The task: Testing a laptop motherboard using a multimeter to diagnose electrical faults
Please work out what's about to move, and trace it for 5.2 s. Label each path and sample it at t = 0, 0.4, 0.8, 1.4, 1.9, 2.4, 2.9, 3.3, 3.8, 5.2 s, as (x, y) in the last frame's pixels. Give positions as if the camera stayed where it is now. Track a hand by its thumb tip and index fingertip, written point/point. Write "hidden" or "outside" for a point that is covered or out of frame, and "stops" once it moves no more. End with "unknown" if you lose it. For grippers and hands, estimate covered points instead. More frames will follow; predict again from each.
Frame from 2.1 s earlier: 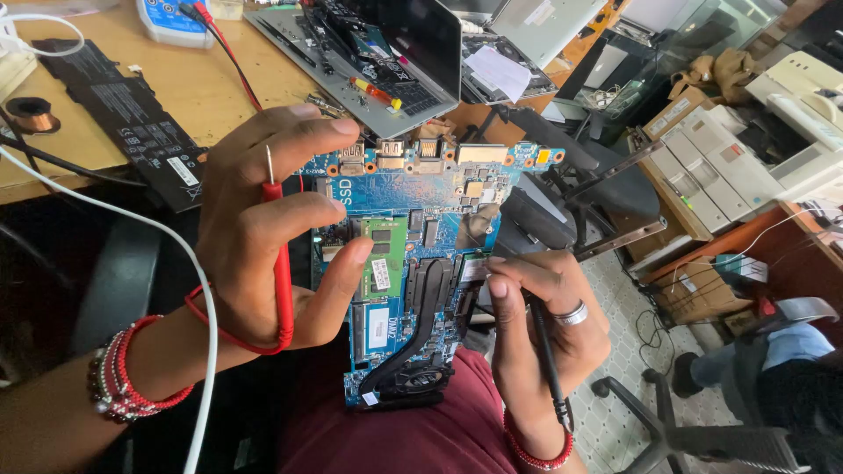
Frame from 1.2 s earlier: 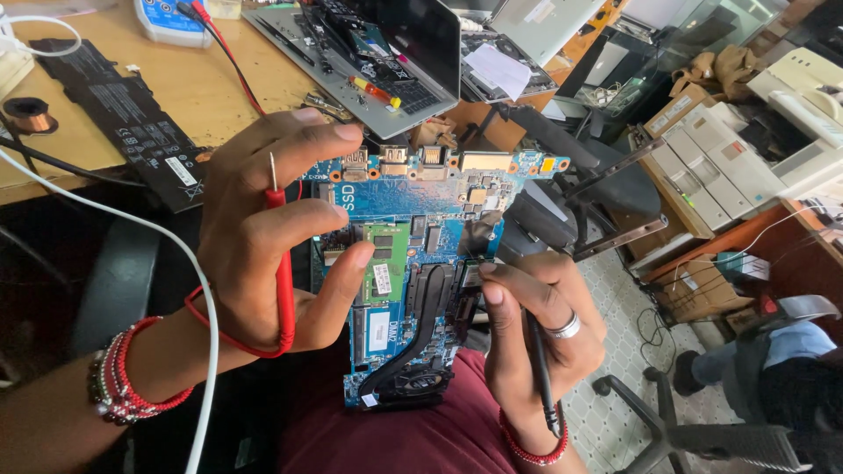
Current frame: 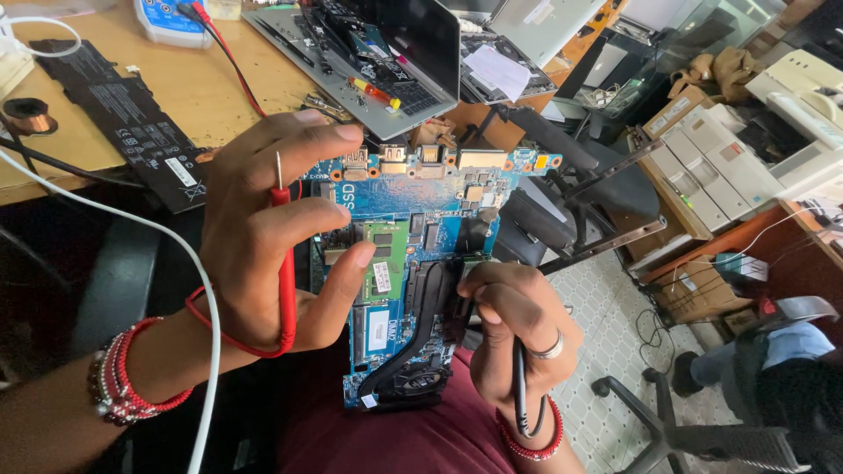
blue laptop motherboard: (408, 261) (409, 261) (409, 260) (402, 256) (403, 254) (405, 258) (407, 256) (418, 246) (431, 246) (436, 253)
red multimeter probe: (287, 267) (289, 267) (289, 265) (282, 262) (284, 260) (286, 265) (250, 255) (236, 235) (263, 245) (236, 302)
black multimeter probe: (519, 373) (526, 375) (528, 376) (670, 401) (609, 349) (532, 338) (507, 353) (516, 351) stops
left hand: (362, 243)/(341, 219) (363, 243)/(343, 216) (361, 241)/(341, 215) (359, 237)/(335, 209) (360, 238)/(337, 209) (358, 239)/(338, 215) (327, 234)/(289, 197) (262, 201)/(274, 155) (294, 211)/(290, 121) (316, 264)/(317, 279)
right hand: (497, 304)/(480, 302) (506, 313)/(490, 306) (505, 314)/(492, 306) (735, 343)/(801, 308) (623, 277)/(711, 251) (516, 270)/(520, 261) (477, 284)/(465, 295) (485, 278)/(473, 295) (499, 277)/(472, 268) (499, 281)/(475, 267)

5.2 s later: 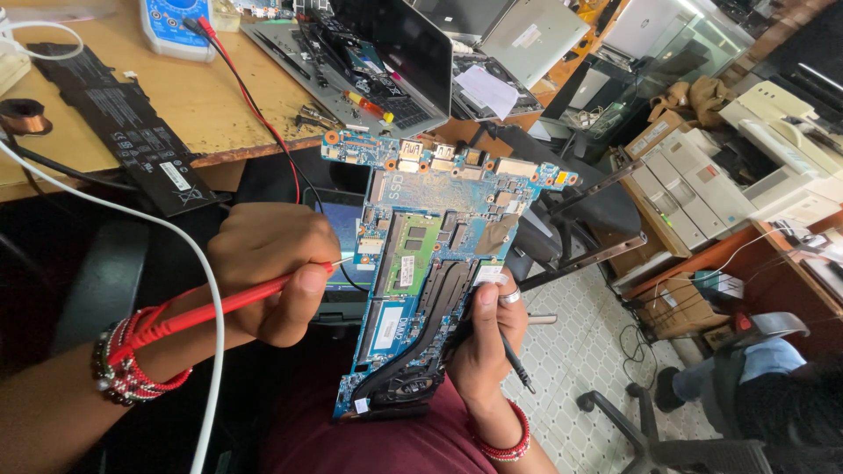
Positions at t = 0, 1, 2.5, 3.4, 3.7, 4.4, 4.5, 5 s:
red multimeter probe: (237, 302) (259, 303) (283, 286) (315, 310) (315, 310) (304, 305) (292, 296) (297, 330)
left hand: (317, 265)/(315, 282) (342, 263)/(337, 276) (355, 249)/(330, 261) (371, 266)/(358, 245) (371, 265)/(359, 242) (365, 259)/(361, 230) (361, 254)/(345, 255) (354, 265)/(312, 284)
right hand: (490, 289)/(466, 275) (491, 284)/(469, 275) (486, 285)/(469, 288) (489, 281)/(468, 266) (490, 283)/(468, 269) (488, 284)/(467, 273) (487, 284)/(466, 279) (481, 284)/(467, 293)

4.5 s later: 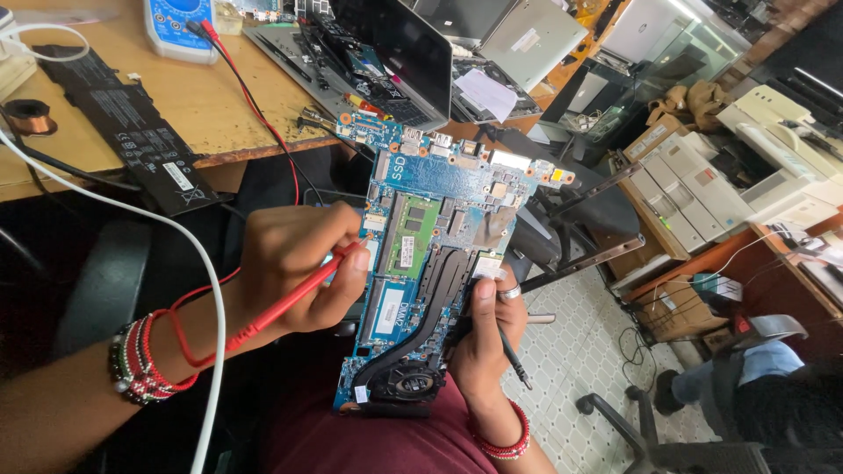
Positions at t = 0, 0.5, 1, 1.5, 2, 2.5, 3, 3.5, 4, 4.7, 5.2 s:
blue laptop motherboard: (429, 248) (425, 251) (430, 244) (427, 245) (413, 252) (410, 255) (405, 245) (410, 250) (401, 250) (401, 245) (400, 240)
red multimeter probe: (295, 295) (300, 328) (310, 304) (315, 307) (293, 313) (305, 337) (298, 318) (318, 326) (329, 326) (313, 329) (315, 323)
black multimeter probe: (511, 353) (504, 358) (509, 352) (506, 354) (484, 350) (485, 353) (485, 352) (480, 356) (477, 359) (476, 363) (472, 354)
left hand: (363, 253)/(347, 255) (357, 264)/(314, 283) (367, 258)/(338, 258) (373, 272)/(360, 234) (345, 273)/(362, 258) (343, 303)/(349, 250) (314, 341)/(330, 247) (364, 330)/(345, 249) (357, 339)/(320, 260) (365, 333)/(332, 247) (363, 333)/(306, 244)
right hand: (486, 284)/(466, 279) (481, 284)/(467, 294) (487, 280)/(468, 281) (482, 282)/(466, 284) (464, 296)/(445, 282) (463, 302)/(448, 295) (463, 300)/(446, 296) (466, 307)/(454, 318) (461, 313)/(442, 302) (454, 311)/(481, 262) (454, 309)/(480, 272)

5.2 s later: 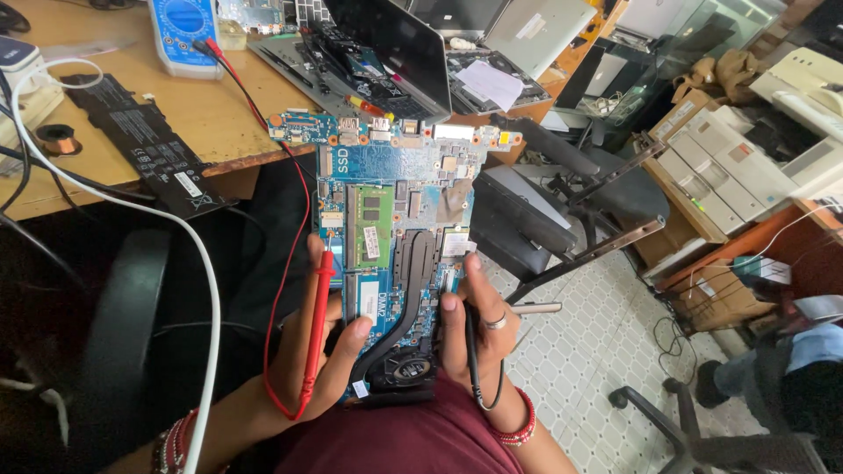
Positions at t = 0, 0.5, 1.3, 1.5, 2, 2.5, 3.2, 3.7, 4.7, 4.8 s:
red multimeter probe: (319, 317) (316, 316) (318, 312) (327, 307) (327, 304) (325, 306) (320, 297) stops
black multimeter probe: (472, 342) (472, 338) (471, 338) (471, 332) (470, 332) (470, 330) (470, 324) stops
left hand: (366, 325)/(307, 243) (364, 327)/(312, 249) (366, 320)/(336, 247) (370, 317)/(342, 241) (371, 317)/(343, 239) (370, 315)/(340, 236) (374, 320)/(348, 258) (370, 316)/(332, 255) (368, 318)/(384, 310) (378, 323)/(384, 310)
right hand: (452, 299)/(476, 261) (454, 295)/(437, 273) (452, 297)/(435, 274) (454, 296)/(436, 274) (452, 296)/(436, 274) (454, 295)/(437, 273) (451, 296)/(435, 271) stops

